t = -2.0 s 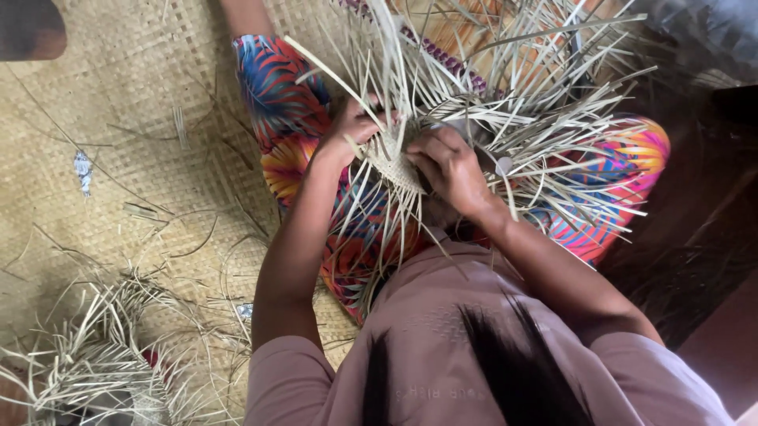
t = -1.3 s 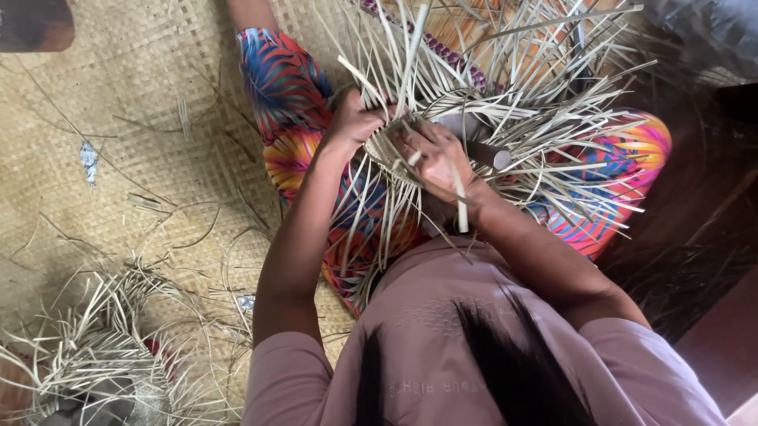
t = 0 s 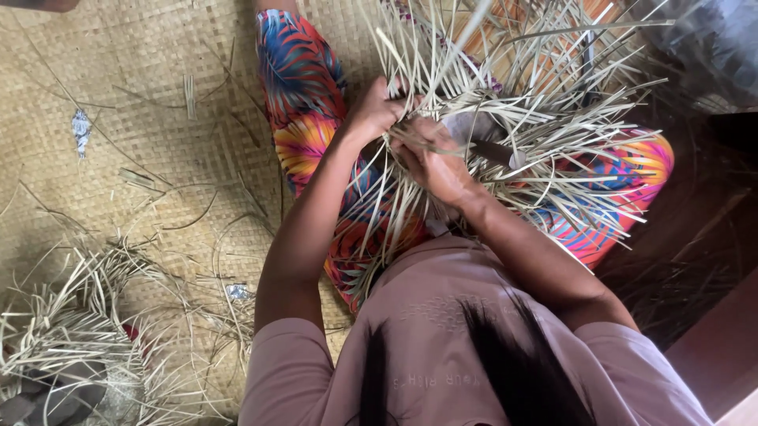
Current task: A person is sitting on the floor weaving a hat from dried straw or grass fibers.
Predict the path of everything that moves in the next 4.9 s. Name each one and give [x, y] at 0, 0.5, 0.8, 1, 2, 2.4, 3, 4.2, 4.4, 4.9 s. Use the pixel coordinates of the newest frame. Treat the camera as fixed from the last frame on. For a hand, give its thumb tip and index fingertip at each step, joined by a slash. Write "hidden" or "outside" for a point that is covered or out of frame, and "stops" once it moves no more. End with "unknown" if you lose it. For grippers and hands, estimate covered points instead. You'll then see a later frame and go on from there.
partly woven straw hat on a wooden mold: [448, 140] [431, 142] [432, 143] [432, 143] [429, 144] [427, 147] stops
left hand: [415, 104]/[394, 86] [406, 114]/[397, 97] [402, 112]/[404, 93] [391, 107]/[390, 94] [380, 135]/[378, 133] [381, 133]/[379, 142] [383, 141]/[381, 139] [386, 139]/[384, 141] [386, 140]/[387, 137] [387, 140]/[388, 135]
right hand: [399, 145]/[396, 139] [431, 141]/[462, 95] [399, 135]/[407, 103] [414, 97]/[401, 110] [386, 117]/[391, 106] [383, 121]/[390, 112] [380, 118]/[391, 112] [399, 123]/[416, 126] [396, 127]/[420, 131] [401, 130]/[419, 129]

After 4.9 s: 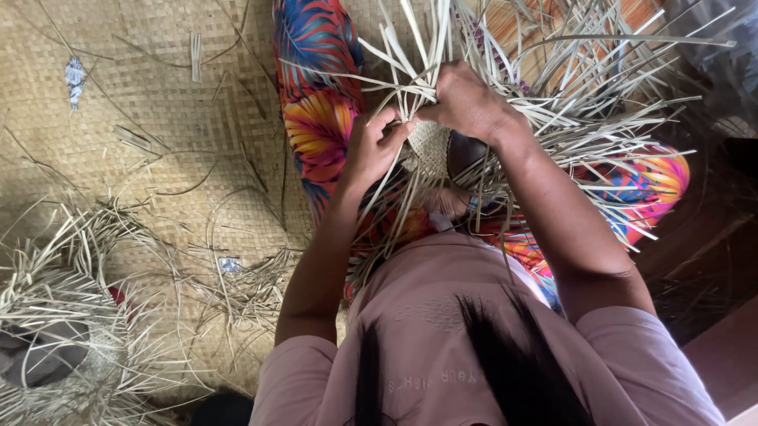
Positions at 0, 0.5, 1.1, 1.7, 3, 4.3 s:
left hand: [411, 128]/[412, 122] [407, 124]/[409, 119] [408, 126]/[408, 120] [395, 121]/[394, 122] [389, 119]/[387, 119] [432, 111]/[419, 101]
right hand: [425, 118]/[444, 118] [419, 107]/[421, 107] [415, 108]/[434, 110] [407, 104]/[411, 78] [399, 165]/[392, 157] [473, 147]/[463, 110]

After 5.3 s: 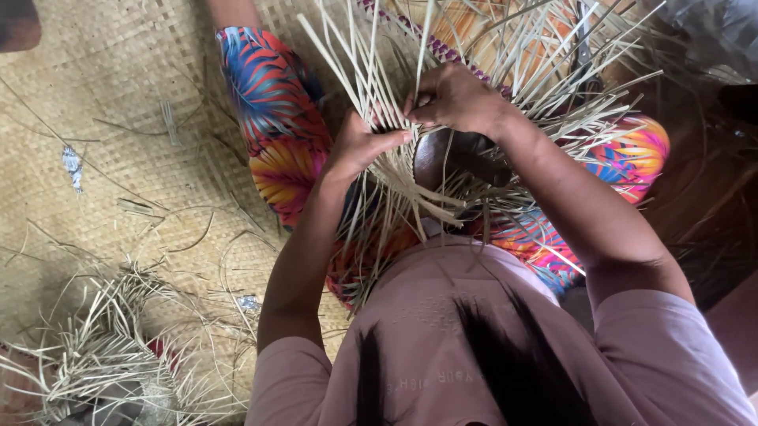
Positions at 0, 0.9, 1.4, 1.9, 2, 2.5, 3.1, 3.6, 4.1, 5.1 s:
partly woven straw hat on a wooden mold: [426, 154] [428, 158] [428, 158] [429, 160] [430, 158] [434, 162] [444, 165] [437, 157] [434, 156] [436, 148]
left hand: [405, 137]/[400, 128] [405, 135]/[398, 129] [400, 132]/[402, 104] [408, 131]/[400, 132] [408, 131]/[405, 123] [410, 131]/[416, 112] [421, 132]/[407, 119] [427, 132]/[414, 118] [420, 127]/[416, 107] [362, 133]/[354, 137]
right hand: [415, 118]/[409, 115] [419, 104]/[411, 101] [412, 103]/[415, 104] [429, 135]/[418, 134] [455, 120]/[436, 115] [420, 107]/[439, 126] [438, 74]/[453, 72] [421, 119]/[421, 115] [424, 122]/[419, 122] [342, 121]/[334, 125]

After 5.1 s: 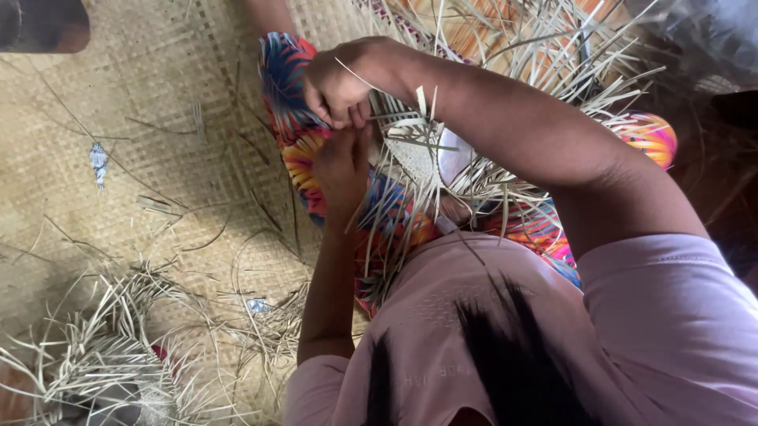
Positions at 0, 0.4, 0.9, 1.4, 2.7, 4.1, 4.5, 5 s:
partly woven straw hat on a wooden mold: [441, 149] [441, 146] [445, 128] [427, 132] [417, 147] stops
left hand: [368, 135]/[360, 138] [386, 129]/[384, 109] [369, 111]/[368, 106] [361, 119]/[353, 111] [352, 128]/[356, 137] [355, 126]/[356, 133] stops
right hand: [349, 122]/[340, 126] [348, 101]/[340, 116] [391, 0]/[375, 6] [477, 159]/[462, 136] [465, 169]/[451, 155] [468, 172]/[453, 159] [446, 181]/[423, 144] [396, 186]/[376, 130]

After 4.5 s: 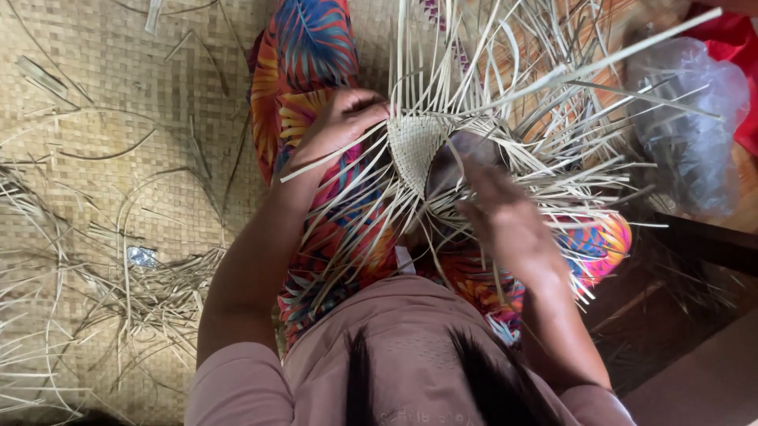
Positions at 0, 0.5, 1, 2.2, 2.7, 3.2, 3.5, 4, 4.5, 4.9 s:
left hand: [393, 110]/[390, 117] [397, 107]/[394, 116] [394, 102]/[393, 114] [390, 111]/[395, 111] [388, 109]/[392, 112] [389, 110]/[393, 112] [386, 110]/[389, 111] [392, 110]/[393, 115] [394, 125]/[396, 113] [400, 124]/[401, 117]
right hand: [464, 201]/[462, 158] [407, 186]/[415, 125] [427, 184]/[406, 135] [468, 113]/[473, 125] [469, 105]/[468, 98] [465, 111]/[467, 99] [454, 118]/[456, 101] [438, 130]/[440, 95] [423, 111]/[429, 99] [413, 117]/[422, 101]

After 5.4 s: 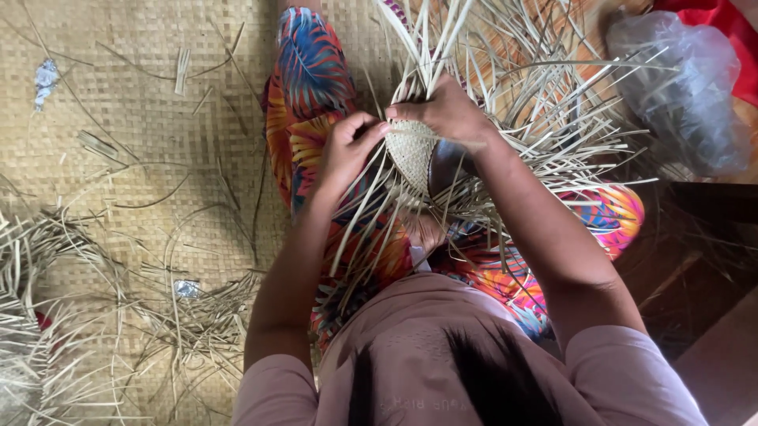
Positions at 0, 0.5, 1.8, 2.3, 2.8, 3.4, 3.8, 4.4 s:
partly woven straw hat on a wooden mold: [436, 156] [438, 166] [443, 183] [451, 194] [448, 192] [445, 188] [456, 186] [458, 186]
left hand: [386, 130]/[384, 131] [384, 133]/[386, 133] [387, 161]/[388, 166] [398, 165]/[399, 166] [398, 161]/[396, 162] [388, 169]/[385, 164] [397, 171]/[394, 168] [402, 168]/[391, 171]
right hand: [391, 117]/[398, 109] [403, 137]/[407, 115] [455, 154]/[455, 142] [410, 170]/[425, 163] [418, 160]/[413, 147] [406, 168]/[412, 152] [446, 225]/[430, 203] [446, 173]/[444, 180]

